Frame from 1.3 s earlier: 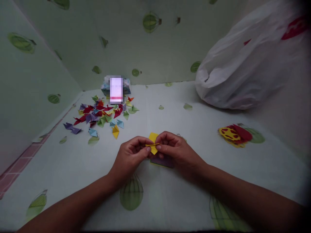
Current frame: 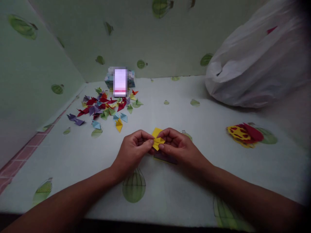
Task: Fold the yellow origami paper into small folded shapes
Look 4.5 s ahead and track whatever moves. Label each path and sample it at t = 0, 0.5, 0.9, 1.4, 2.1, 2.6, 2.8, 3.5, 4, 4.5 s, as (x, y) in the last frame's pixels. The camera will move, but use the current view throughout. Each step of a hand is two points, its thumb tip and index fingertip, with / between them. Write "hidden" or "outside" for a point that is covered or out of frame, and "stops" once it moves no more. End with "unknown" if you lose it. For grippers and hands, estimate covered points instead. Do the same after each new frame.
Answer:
left hand: (156, 141)/(154, 141) (156, 140)/(155, 142) (159, 145)/(157, 143) (155, 143)/(158, 141) (154, 144)/(156, 145) (154, 145)/(156, 149) (153, 146)/(156, 145) (156, 145)/(158, 141) (155, 144)/(155, 147) (154, 140)/(156, 143)
right hand: (157, 146)/(160, 140) (163, 142)/(160, 145) (164, 139)/(165, 145) (164, 140)/(165, 146) (164, 140)/(166, 147) (165, 142)/(165, 148) (165, 143)/(164, 149) (163, 143)/(163, 145) (159, 144)/(163, 147) (164, 140)/(167, 147)

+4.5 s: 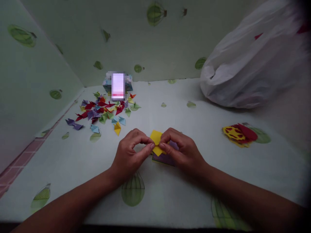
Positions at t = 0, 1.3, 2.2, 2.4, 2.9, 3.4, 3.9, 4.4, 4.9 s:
left hand: (152, 143)/(153, 146) (153, 143)/(155, 148) (154, 145)/(154, 150) (153, 141)/(155, 142) (151, 140)/(156, 136) (155, 146)/(154, 145) (156, 147)/(156, 147) stops
right hand: (161, 143)/(164, 150) (161, 142)/(165, 148) (161, 143)/(166, 148) (162, 141)/(166, 147) (161, 139)/(167, 145) (159, 138)/(164, 147) (156, 147)/(162, 148) (159, 147)/(162, 150) (160, 146)/(161, 149)

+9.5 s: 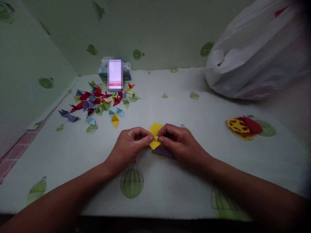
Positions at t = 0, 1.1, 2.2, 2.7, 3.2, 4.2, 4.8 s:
right hand: (159, 138)/(159, 142) (160, 138)/(161, 143) (163, 133)/(162, 135) (157, 140)/(154, 144) (159, 138)/(160, 142) (158, 139)/(163, 136) (159, 139)/(165, 133)

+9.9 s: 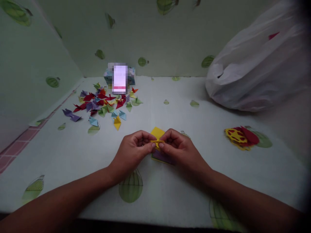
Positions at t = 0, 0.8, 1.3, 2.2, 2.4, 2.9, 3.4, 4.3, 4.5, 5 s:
right hand: (157, 144)/(163, 145) (157, 144)/(164, 145) (158, 144)/(160, 137) (157, 143)/(162, 142) (158, 143)/(160, 141) (161, 142)/(162, 142) (164, 140)/(167, 144) (161, 142)/(165, 146) (161, 143)/(165, 147) (161, 141)/(163, 141)

